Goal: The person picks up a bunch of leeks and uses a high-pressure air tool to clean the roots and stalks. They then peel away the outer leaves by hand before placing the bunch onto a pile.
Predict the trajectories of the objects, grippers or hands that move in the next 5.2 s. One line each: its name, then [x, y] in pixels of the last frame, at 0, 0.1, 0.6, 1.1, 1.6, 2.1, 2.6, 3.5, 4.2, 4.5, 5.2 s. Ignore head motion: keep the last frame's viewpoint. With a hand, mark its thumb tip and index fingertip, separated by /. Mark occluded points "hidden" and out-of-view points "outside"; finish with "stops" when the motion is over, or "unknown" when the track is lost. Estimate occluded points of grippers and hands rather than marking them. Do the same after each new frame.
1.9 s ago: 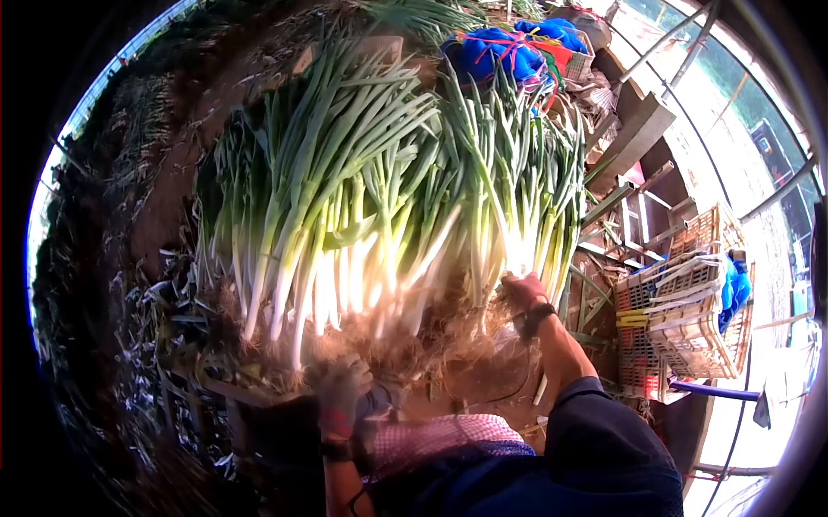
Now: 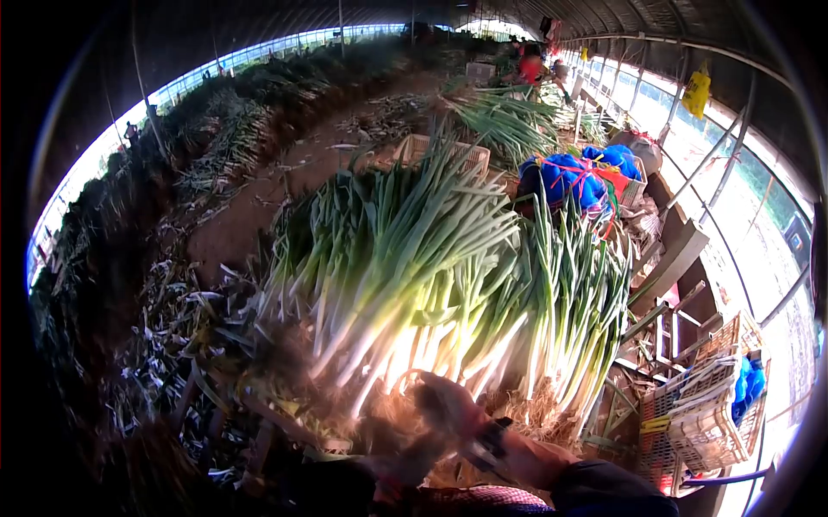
air gun with yellow hose: hidden [580, 387] [512, 450] [413, 512] outside outside outside [299, 438] [283, 450] [285, 450] [284, 463]
left hand: [435, 452]/[435, 433] [436, 464]/[449, 445] [339, 424]/[354, 416] [291, 462]/[287, 449] [275, 503]/[301, 506] outside outside [302, 458]/[293, 456] [137, 415]/[132, 407] [305, 459]/[301, 460] [313, 487]/[312, 489]
right hand: [425, 372]/[421, 393] [414, 350]/[404, 368] [400, 492]/[375, 470] [354, 387]/[344, 405] [340, 490]/[343, 500] [364, 485]/[367, 496] outside [328, 484]/[307, 450] [310, 492]/[290, 455] [316, 492]/[292, 455] [314, 499]/[294, 466]

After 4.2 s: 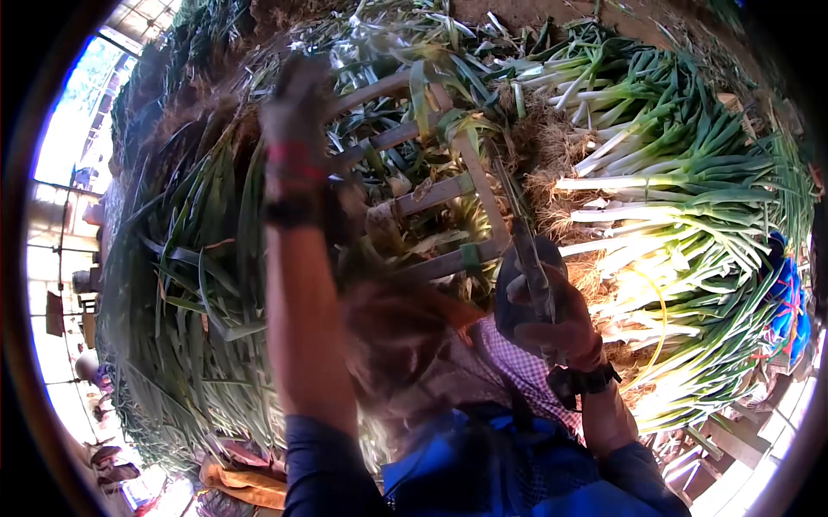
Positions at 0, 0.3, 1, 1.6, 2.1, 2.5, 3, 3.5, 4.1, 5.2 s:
air gun with yellow hose: [528, 256] [529, 257] [500, 263] [513, 264] [430, 280] [374, 257] [359, 259] [338, 272] [367, 258] [345, 296]
loose green leek leaf: hidden hidden hidden hidden hidden hidden hidden [291, 279] [258, 153] hidden
left hand: [324, 64]/[321, 51] [475, 250]/[464, 245] [449, 280]/[441, 278] [499, 258]/[505, 264] [278, 200]/[241, 190] [283, 280]/[260, 250] [341, 354]/[317, 327] [285, 234]/[275, 232] [217, 94]/[218, 85] [313, 260]/[301, 255]
right hand: [519, 334]/[521, 263] [521, 337]/[524, 267] [497, 334]/[502, 273] [502, 336]/[513, 274] [440, 336]/[452, 266] [395, 307]/[394, 249] [384, 301]/[376, 244] [358, 311]/[353, 255] [376, 305]/[383, 253] [366, 330]/[355, 279]

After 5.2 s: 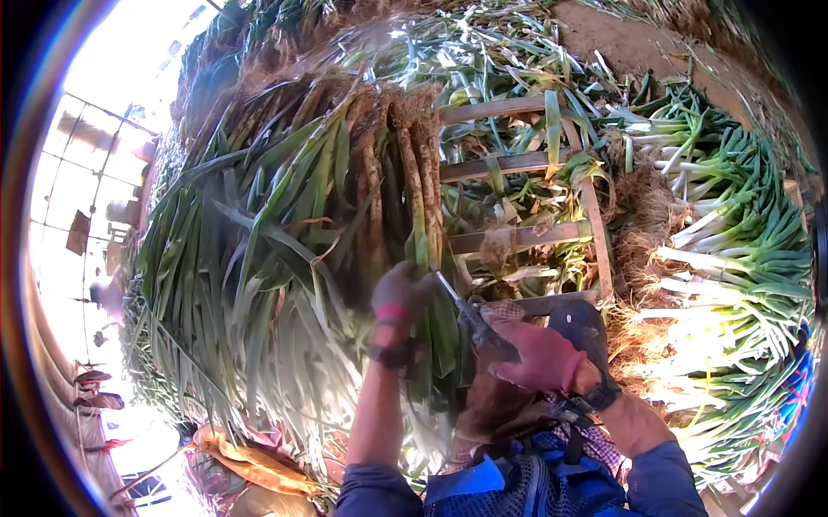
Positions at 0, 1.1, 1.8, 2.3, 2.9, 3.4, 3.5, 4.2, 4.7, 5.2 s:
air gun with yellow hose: [479, 326] [445, 206] [559, 293] [487, 342] [451, 206] [514, 328] [526, 341] [557, 279] [525, 299] [517, 352]
single leek: [422, 246] [422, 240] [541, 294] stops
single leek: hidden hidden hidden [432, 270] [434, 262] [453, 266] [471, 270] [513, 289] [481, 278] [445, 278]
left hand: [433, 275]/[414, 264] [436, 282]/[421, 273] [539, 337]/[530, 323] [442, 307]/[429, 302] [455, 303]/[431, 291] [464, 308]/[457, 296] [485, 313]/[475, 302] [470, 296]/[463, 285] [469, 302]/[458, 290] [448, 298]/[446, 294]
right hand: [497, 365]/[491, 310] [457, 236]/[458, 191] [564, 347]/[573, 283] [504, 382]/[501, 325] [457, 233]/[458, 186] [533, 374]/[528, 308] [543, 388]/[539, 319] [556, 330]/[566, 267] [528, 348]/[532, 281] [532, 388]/[532, 330]

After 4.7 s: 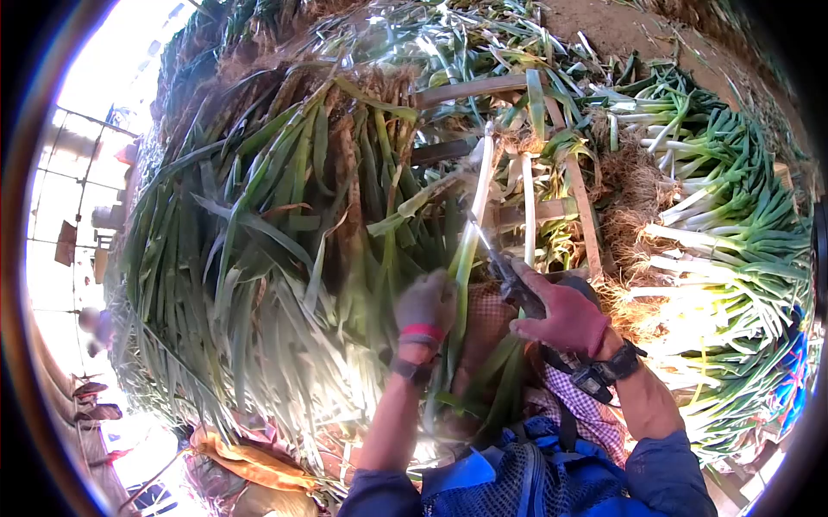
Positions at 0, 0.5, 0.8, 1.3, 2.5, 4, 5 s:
air gun with yellow hose: [510, 278] [505, 333] [482, 336] [483, 245] [531, 289] [432, 204] [476, 310]
single leek: [464, 258] [427, 259] [420, 258] [421, 256] [507, 248] hidden hidden
thin leek: hidden hidden hidden hidden hidden [400, 251] [417, 265]
left hand: [453, 283]/[441, 272] [430, 280]/[428, 276] [423, 275]/[426, 273] [421, 277]/[416, 278] [517, 299]/[506, 276] [408, 277]/[400, 264] [436, 296]/[428, 281]
right hand: [515, 329]/[517, 259] [522, 371]/[519, 310] [500, 374]/[493, 315] [491, 279]/[493, 230] [552, 353]/[548, 269] [434, 235]/[437, 193] [498, 357]/[481, 279]

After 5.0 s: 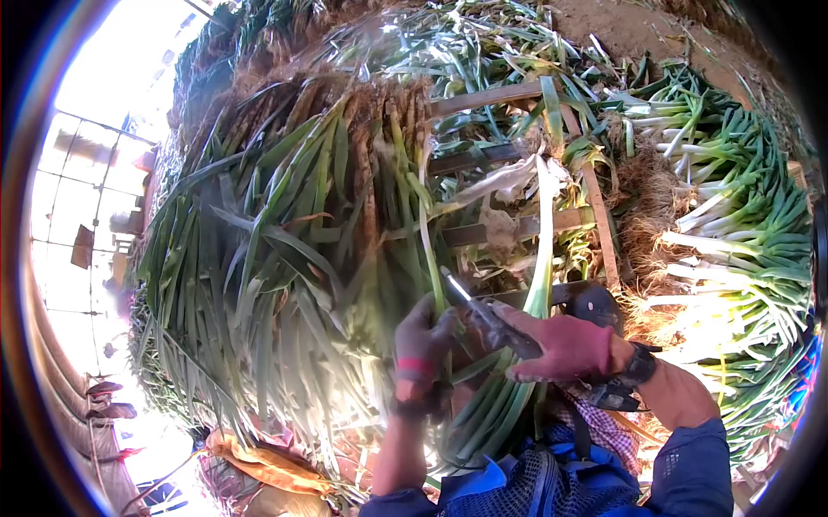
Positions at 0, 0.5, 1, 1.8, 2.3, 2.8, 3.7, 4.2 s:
air gun with yellow hose: [492, 323] [513, 266] [458, 336] [388, 241] [458, 313] [505, 264] [442, 318] [461, 315]
thin leek: [435, 278] [527, 333] hidden hidden hidden hidden hidden hidden
single leek: [370, 252] [370, 252] [370, 266] [373, 268] [386, 269] [533, 277] [489, 277] [489, 277]
single leek: hidden hidden hidden hidden hidden hidden [379, 263] [401, 272]
left hand: [453, 308]/[446, 293] [504, 365]/[495, 338] [386, 296]/[364, 284] [388, 301]/[372, 292] [404, 303]/[392, 296] [531, 337]/[519, 326] [413, 300]/[387, 288] [400, 305]/[406, 295]
right hand: [512, 369]/[497, 293] [517, 318]/[522, 245] [481, 381]/[473, 316] [397, 267]/[397, 216] [484, 352]/[475, 292] [525, 311]/[520, 247] [467, 357]/[455, 294] [484, 357]/[473, 293]

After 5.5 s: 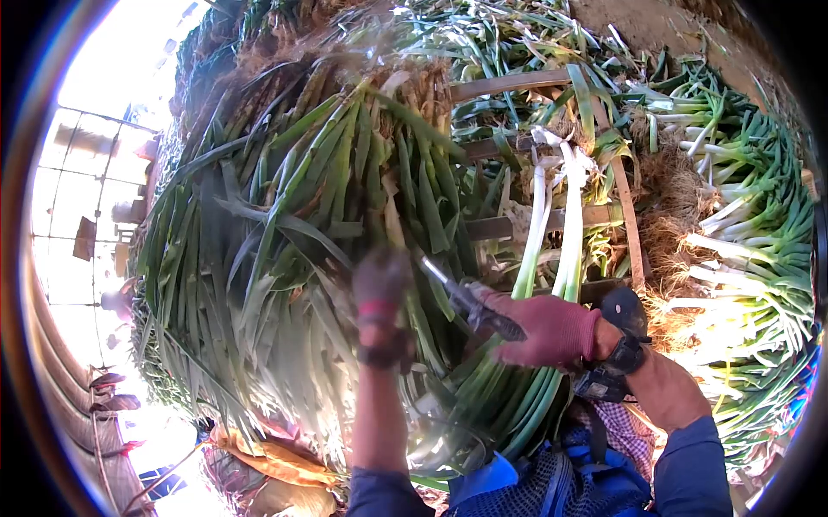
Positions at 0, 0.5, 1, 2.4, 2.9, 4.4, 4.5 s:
air gun with yellow hose: [472, 306] [423, 225] [521, 324] [529, 322] [544, 364] [502, 229] [505, 232]
single leek: [401, 258] [414, 267] [442, 265] [460, 294] [453, 289] [499, 273] [501, 274]
left hand: [402, 247]/[392, 241] [430, 300]/[421, 293] [458, 293]/[452, 289] [469, 335]/[466, 316] [464, 325]/[462, 307] [516, 335]/[498, 283] [515, 330]/[497, 279]
right hand: [499, 348]/[486, 283] [439, 261]/[435, 202] [545, 376]/[527, 299] [554, 373]/[540, 296] [575, 413]/[555, 342] [512, 270]/[513, 201] [517, 277]/[516, 208]

